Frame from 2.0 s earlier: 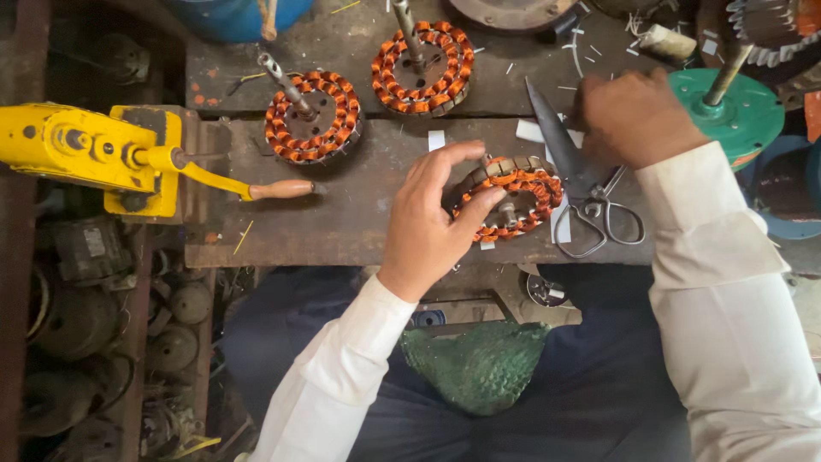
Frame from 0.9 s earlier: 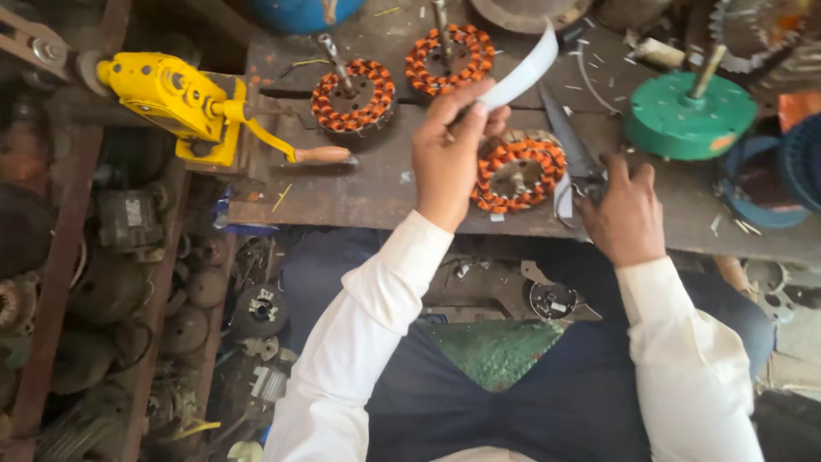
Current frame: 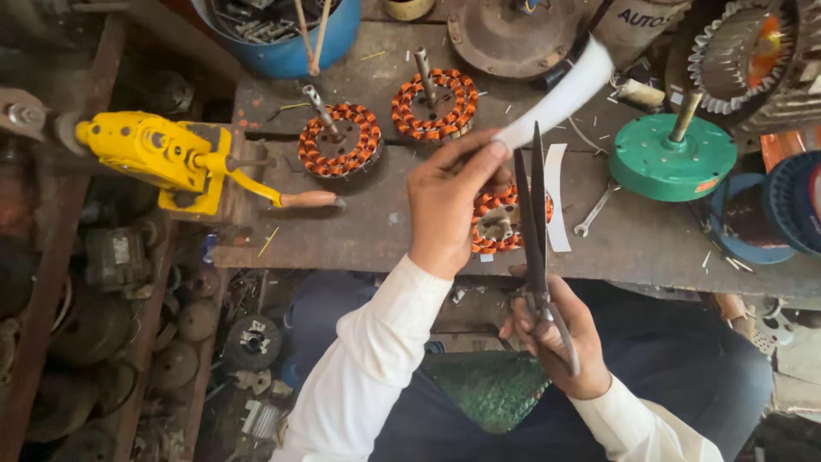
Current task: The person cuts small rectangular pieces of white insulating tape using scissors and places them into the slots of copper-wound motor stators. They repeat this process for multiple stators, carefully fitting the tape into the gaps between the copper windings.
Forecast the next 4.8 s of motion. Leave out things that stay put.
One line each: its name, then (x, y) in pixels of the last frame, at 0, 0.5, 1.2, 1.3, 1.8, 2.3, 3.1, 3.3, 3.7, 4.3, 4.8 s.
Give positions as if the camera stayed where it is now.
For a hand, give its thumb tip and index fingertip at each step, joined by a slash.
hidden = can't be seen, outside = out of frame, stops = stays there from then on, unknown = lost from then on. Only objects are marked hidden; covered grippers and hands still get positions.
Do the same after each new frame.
large metal scissors: (538, 276) (536, 263) (543, 269) (543, 269) (544, 268) (549, 266) (540, 266) (542, 269) (590, 236) (587, 211) (572, 172)
long white insulating strip: (564, 98) (544, 149) (555, 154) (558, 151) (550, 147) (518, 127) stops
small white insulating tape piece: hidden hidden hidden hidden hidden (508, 157) (518, 161) (518, 162) (471, 138) (385, 123) (528, 178)
left hand: (494, 151)/(495, 135) (504, 170)/(504, 151) (507, 174)/(507, 157) (508, 174)/(508, 156) (511, 172)/(512, 154) (507, 162)/(518, 143) (509, 169)/(509, 151) (509, 169)/(508, 153) (468, 144)/(467, 119) (381, 127)/(378, 117) (517, 184)/(519, 170)
right hand: (544, 330)/(515, 271) (517, 319)/(512, 259) (526, 319)/(520, 261) (526, 319)/(522, 260) (529, 319)/(522, 264) (528, 317)/(526, 258) (521, 322)/(517, 260) (523, 322)/(518, 265) (555, 288)/(573, 242) (585, 244)/(611, 213) (566, 175)/(569, 152)

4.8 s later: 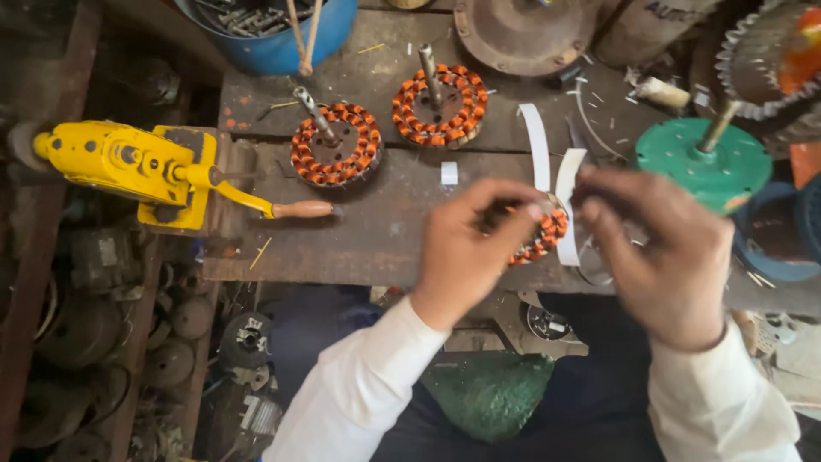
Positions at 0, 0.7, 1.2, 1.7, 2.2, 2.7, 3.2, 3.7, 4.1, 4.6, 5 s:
copper-wound stator with shaft: (529, 228) (529, 228) (529, 228) (529, 228) (529, 228) (529, 228) (529, 228) (529, 228) (529, 228) (505, 214) (504, 216)
small white insulating tape piece: (549, 203) (564, 223) (540, 233) (561, 236) (570, 236) (570, 243) (544, 233) (548, 241) (549, 225) (540, 206) (544, 218)
left hand: (537, 210)/(540, 193) (552, 231)/(551, 215) (529, 230)/(528, 225) (554, 231)/(546, 232) (564, 248)/(552, 223) (558, 246)/(564, 233) (529, 226)/(529, 222) (533, 237)/(532, 233) (528, 230)/(521, 215) (524, 213)/(522, 159) (523, 215)/(530, 176)
right hand: (593, 202)/(598, 177) (570, 234)/(584, 220) (553, 244)/(559, 225) (565, 246)/(570, 233) (585, 237)/(594, 226) (575, 249)/(584, 240) (553, 245)/(564, 225) (550, 252)/(562, 234) (558, 230)/(569, 217) (545, 209)/(539, 189) (549, 217)/(537, 194)

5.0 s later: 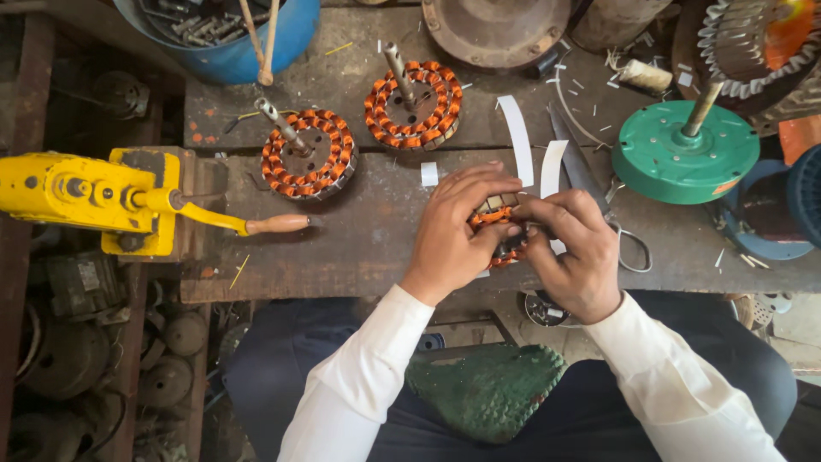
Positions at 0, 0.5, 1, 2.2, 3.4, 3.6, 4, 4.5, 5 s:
copper-wound stator with shaft: (496, 221) (511, 233) (516, 245) (516, 250) stops
small white insulating tape piece: (532, 232) (539, 248) (522, 258) (523, 264) (526, 268) (529, 268) (525, 272) (525, 270) (542, 266)
left hand: (512, 227)/(516, 186) (502, 244)/(524, 209) (506, 257)/(528, 224) (504, 262)/(530, 230) (505, 264)/(532, 230) (511, 265)/(532, 232) (505, 264)/(532, 233) (508, 263)/(533, 231) (517, 268)/(531, 229)
right hand: (539, 228)/(524, 207) (551, 254)/(552, 235) (530, 271)/(529, 262) (538, 279)/(534, 267) (535, 281)/(540, 271) (534, 279)/(544, 271) (530, 289)/(536, 279) (531, 286)/(537, 276) (559, 271)/(562, 262)

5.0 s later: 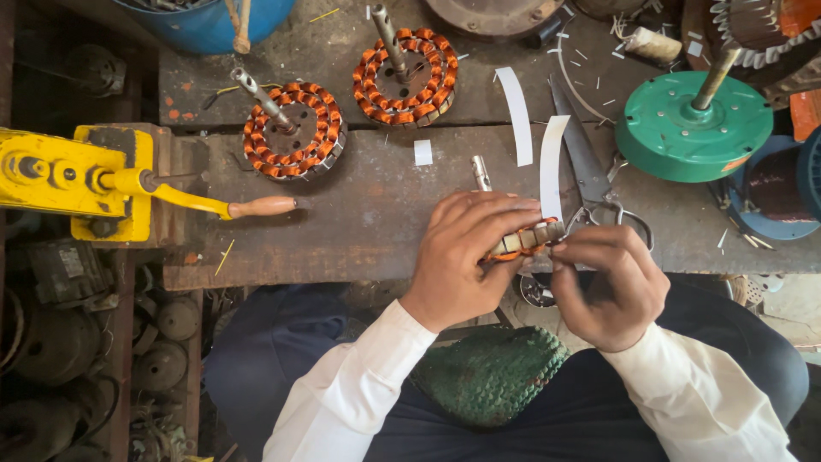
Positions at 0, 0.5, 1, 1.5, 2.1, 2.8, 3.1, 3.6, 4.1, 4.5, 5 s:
copper-wound stator with shaft: (521, 240) (520, 234) (512, 239) (518, 241) (495, 231) (486, 232) (485, 228) (485, 224) (484, 219) (490, 224) (481, 226)
small white insulating tape piece: (545, 253) (546, 254) (546, 256) (547, 258) (527, 261) hidden hidden hidden hidden hidden hidden
left hand: (518, 255)/(534, 213) (509, 251)/(535, 207) (511, 259)/(534, 217) (521, 260)/(540, 218) (484, 214)/(498, 170) (511, 262)/(502, 200) (508, 266)/(495, 187) (508, 268)/(498, 194) (501, 241)/(505, 196) (491, 218)/(501, 183) (486, 231)/(468, 212)
right hand: (562, 257)/(567, 249) (550, 257)/(539, 240) (549, 263)/(536, 246) (555, 255)/(568, 253) (529, 265)/(546, 257) (536, 255)/(530, 243) (531, 248)/(528, 230) (523, 242)/(521, 224) (527, 241)/(516, 224) (532, 234)/(522, 208) (526, 246)/(509, 219)

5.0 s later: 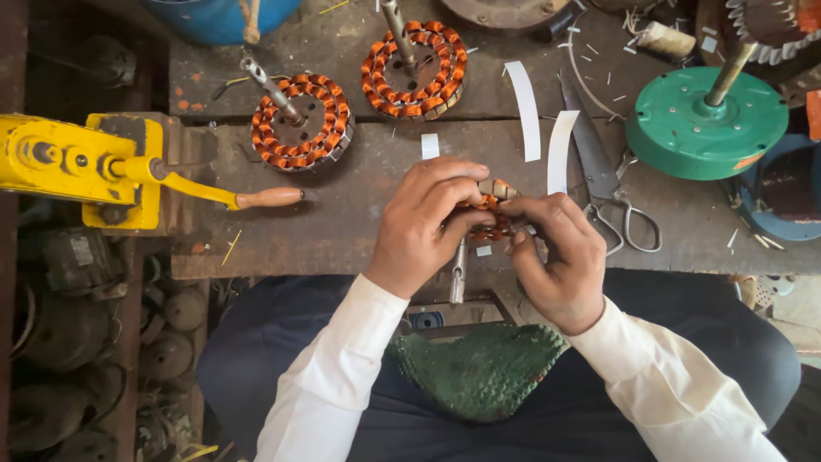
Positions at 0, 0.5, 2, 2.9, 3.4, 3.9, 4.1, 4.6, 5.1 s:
small white insulating tape piece: hidden (530, 228) (519, 227) (501, 237) (502, 231) stops
left hand: (489, 216)/(472, 196) (485, 216)/(473, 205) (479, 225)/(479, 219) (480, 231)/(483, 232) (483, 235)/(489, 232) (487, 235)/(490, 230) (489, 236)/(491, 229) (495, 239)/(493, 231) (492, 236)/(486, 234)
right hand: (529, 233)/(512, 205) (531, 232)/(543, 214) (521, 228)/(536, 222) (509, 244)/(514, 242) (510, 241)/(515, 235) (514, 238)/(510, 232) (516, 238)/(510, 230) (513, 238)/(512, 228) (519, 235)/(509, 220)

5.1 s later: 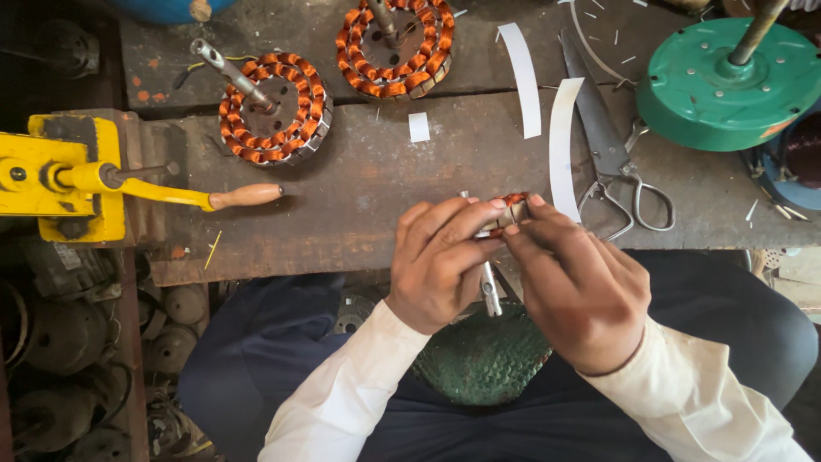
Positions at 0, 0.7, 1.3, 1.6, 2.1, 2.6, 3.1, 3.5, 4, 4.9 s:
copper-wound stator with shaft: (498, 217) (479, 214) (478, 213) (479, 217) (475, 221) (481, 221) (479, 229) (458, 208) (464, 196) (473, 198)
left hand: (496, 239)/(488, 240) (498, 239)/(473, 191) (489, 225)/(470, 192) (491, 228)/(472, 208) (483, 231)/(469, 187) (489, 230)/(475, 197) (484, 249)/(465, 186) (457, 220)/(410, 160) (461, 219)/(449, 184) (454, 208)/(453, 177)
right hand: (525, 237)/(514, 224) (510, 242)/(517, 211) (502, 231)/(519, 214) (502, 232)/(520, 225) (498, 237)/(520, 220) (497, 234)/(525, 226) (497, 267)/(519, 215) (487, 279)/(499, 221) (475, 267)/(470, 227) (479, 251)/(479, 217)

